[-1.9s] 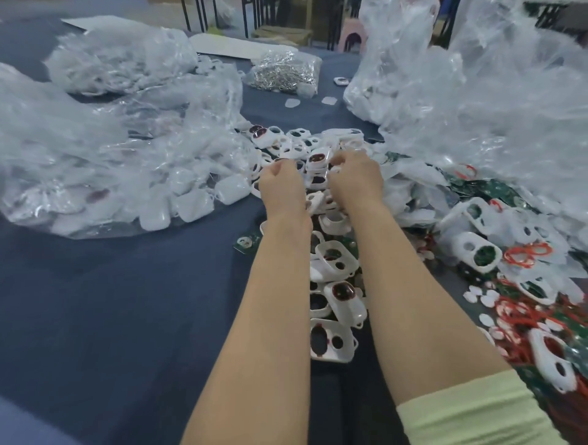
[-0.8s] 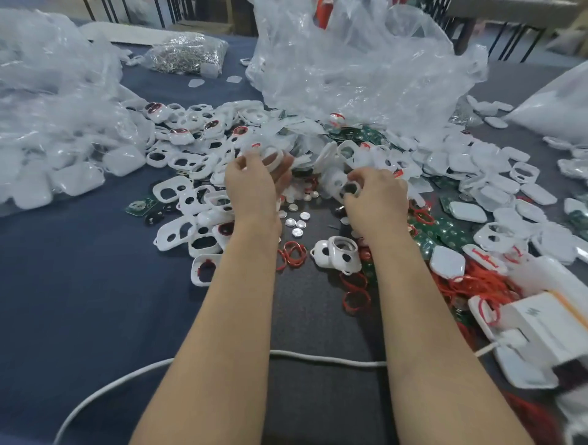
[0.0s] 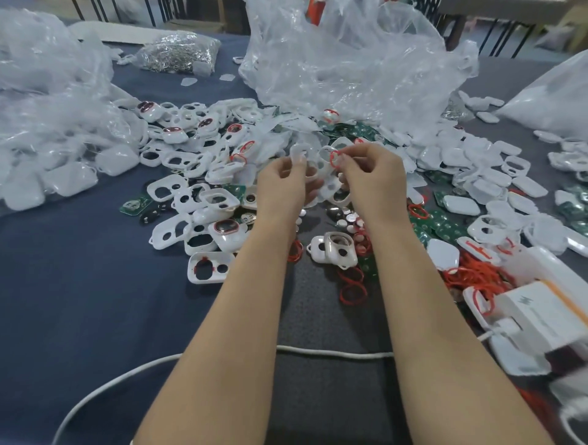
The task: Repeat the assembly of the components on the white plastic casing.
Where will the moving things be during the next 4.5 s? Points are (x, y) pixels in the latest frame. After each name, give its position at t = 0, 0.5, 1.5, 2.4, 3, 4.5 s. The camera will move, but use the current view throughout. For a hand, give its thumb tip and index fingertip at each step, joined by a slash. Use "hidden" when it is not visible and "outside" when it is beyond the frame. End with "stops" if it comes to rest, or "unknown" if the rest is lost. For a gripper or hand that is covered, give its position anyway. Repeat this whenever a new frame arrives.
white plastic casing shell: (308, 160) (318, 156) (327, 160) (328, 163) (322, 166) (322, 164)
dark oval lens with red rim: (335, 159) (328, 162) (330, 169) (331, 171) (325, 174) hidden
left hand: (299, 155)/(309, 162) (319, 164)/(326, 168) (321, 164)/(327, 168) (328, 169)/(324, 171) (318, 172)/(322, 172) (321, 163)/(316, 155)
right hand: (339, 154)/(337, 154) (331, 165)/(330, 156) (337, 163)/(340, 171) (340, 164)/(342, 173) (331, 169)/(335, 176) (332, 161)/(336, 161)

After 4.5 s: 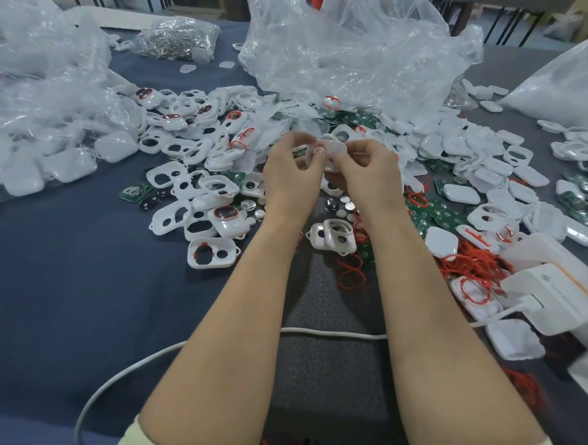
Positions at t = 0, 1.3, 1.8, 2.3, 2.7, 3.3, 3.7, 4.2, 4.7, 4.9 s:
white plastic casing shell: (322, 151) (329, 152) (327, 151) (329, 154) (331, 152) (330, 156) (328, 163) (330, 163) (334, 152) (332, 151)
left hand: (321, 150)/(316, 142) (326, 160)/(327, 150) (328, 152)/(326, 149) (331, 153)/(329, 155) (333, 145)/(337, 160) (329, 150)/(331, 159) (323, 165)/(325, 166) (335, 161)/(342, 144) (313, 143)/(318, 145) (313, 142)/(319, 141)
right hand: (332, 149)/(336, 149) (343, 146)/(337, 143) (342, 148)/(339, 149) (334, 159)/(336, 153) (336, 149)/(337, 148) (331, 158)/(335, 153) (331, 160)/(337, 159) (336, 145)/(333, 150) (343, 146)/(347, 135) (340, 146)/(345, 135)

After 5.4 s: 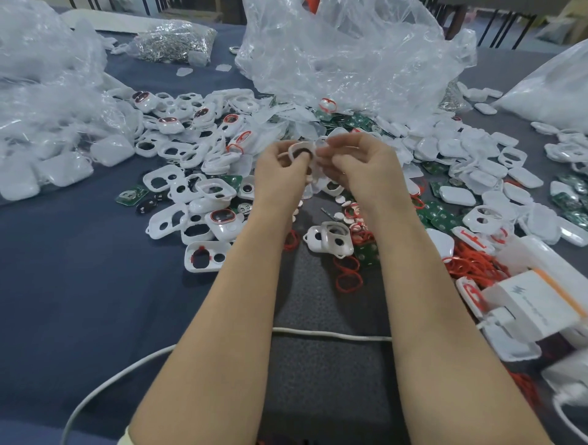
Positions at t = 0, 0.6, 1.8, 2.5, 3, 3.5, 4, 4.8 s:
white plastic casing shell: (306, 154) (274, 140) (310, 149) (319, 148) (315, 148) (312, 155) (314, 152) (325, 152)
dark oval lens with red rim: (301, 153) (268, 139) (310, 142) (319, 142) (313, 140) (308, 149) (310, 145) (325, 145)
left hand: (304, 152)/(304, 147) (269, 141)/(266, 138) (307, 160)/(302, 149) (320, 165)/(317, 153) (314, 164)/(312, 152) (311, 156)/(311, 154) (315, 162)/(311, 154) (322, 167)/(323, 152)
right hand: (336, 161)/(326, 146) (309, 191)/(300, 187) (327, 157)/(324, 153) (326, 155)/(327, 153) (327, 153)/(329, 151) (336, 154)/(338, 152) (331, 154)/(334, 151) (330, 161)/(330, 156)

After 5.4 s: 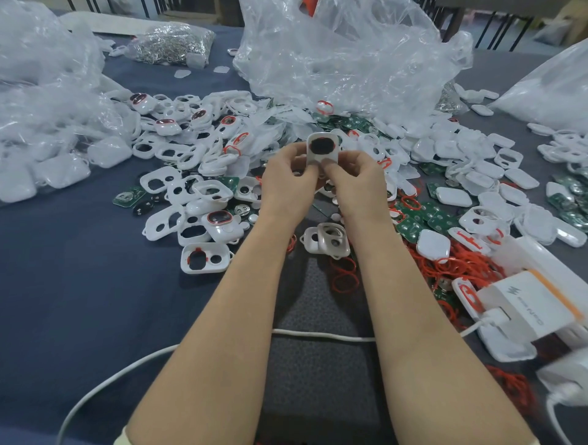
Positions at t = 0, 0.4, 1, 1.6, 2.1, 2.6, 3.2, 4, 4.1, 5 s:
white plastic casing shell: (322, 151) (320, 153) (267, 140) (283, 152) (302, 160) (311, 163) (312, 158) (307, 159) (310, 159) (260, 148)
dark oval lens with red rim: (322, 146) (320, 147) (264, 134) (281, 147) (301, 155) (307, 157) hidden hidden hidden hidden
translucent plastic insert plate: hidden hidden hidden (320, 179) (341, 147) (331, 145) (314, 157) (307, 156) (310, 156) (259, 146)
left hand: (315, 162)/(317, 153) (314, 163)/(321, 154) (268, 144)/(269, 143) (286, 157)/(290, 150) (298, 165)/(307, 158) (293, 159)/(311, 161) (298, 163)/(308, 162) (303, 163)/(311, 163) (307, 162)/(312, 164) (264, 148)/(263, 143)
right hand: (321, 156)/(325, 157) (322, 158)/(325, 158) (356, 145)/(352, 144) (333, 171)/(336, 167) (347, 163)/(350, 132) (343, 151)/(347, 145) (324, 162)/(329, 157) (324, 162)/(323, 160) (323, 161)/(331, 157) (322, 174)/(319, 166)

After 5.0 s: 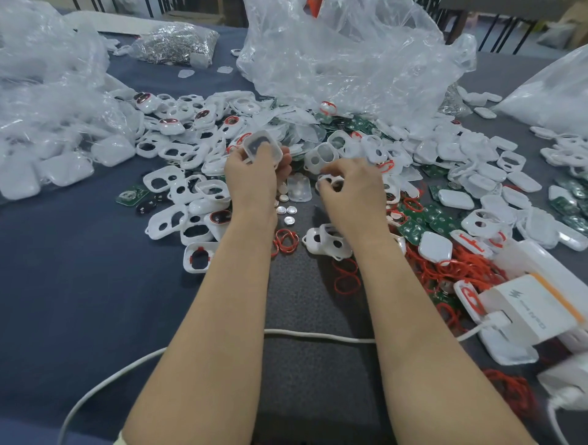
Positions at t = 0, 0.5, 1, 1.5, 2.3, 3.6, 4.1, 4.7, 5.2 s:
white plastic casing shell: (263, 149) (242, 142) (284, 149) (304, 162) (307, 165) (312, 167) (313, 169) (322, 176) (322, 176)
translucent plastic insert plate: (262, 147) (241, 141) (283, 147) (304, 160) (307, 164) (313, 166) (313, 167) hidden hidden
green circuit board with coin cell: hidden hidden hidden hidden (352, 164) (351, 167) (350, 151) (325, 172) (323, 174)
left hand: (267, 149)/(266, 144) (255, 148)/(248, 141) (283, 145)/(289, 143) (300, 158)/(308, 159) (279, 144)/(309, 160) (303, 174)/(316, 167) (292, 151)/(318, 163) (297, 147)/(329, 173) (299, 146)/(329, 173)
right hand: (325, 175)/(322, 168) (289, 194)/(276, 181) (373, 190)/(364, 183) (362, 195)/(370, 178) (350, 168)/(343, 150) (329, 180)/(355, 145) (351, 154)/(363, 142) (337, 162)/(331, 156) (334, 163)/(325, 158)

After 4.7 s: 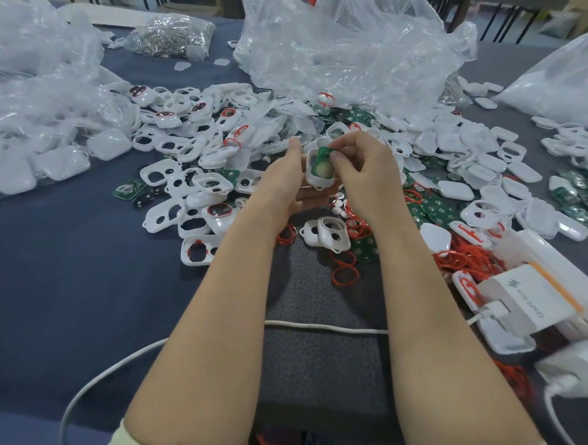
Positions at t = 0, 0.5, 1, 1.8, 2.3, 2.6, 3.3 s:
left hand: (295, 138)/(326, 165) (297, 138)/(326, 164) (297, 138)/(325, 161) (320, 165)/(322, 156) (325, 163)/(327, 153) (323, 165)/(326, 152) (323, 168)/(333, 150)

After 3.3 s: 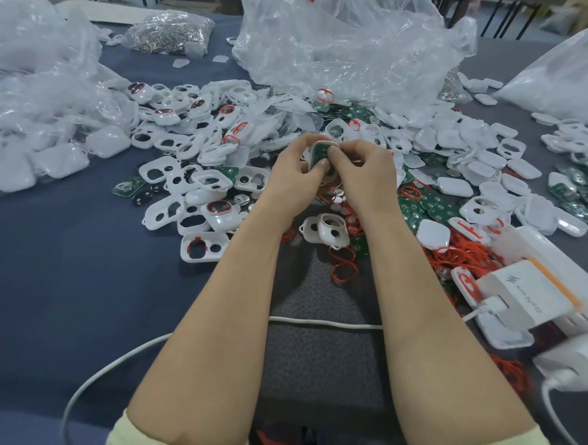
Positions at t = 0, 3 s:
white plastic casing shell: (323, 158) (292, 146)
green circuit board with coin cell: (321, 154) (290, 143)
left hand: (323, 165)/(332, 146) (298, 147)/(292, 131)
right hand: (331, 146)/(326, 148) (369, 147)/(385, 131)

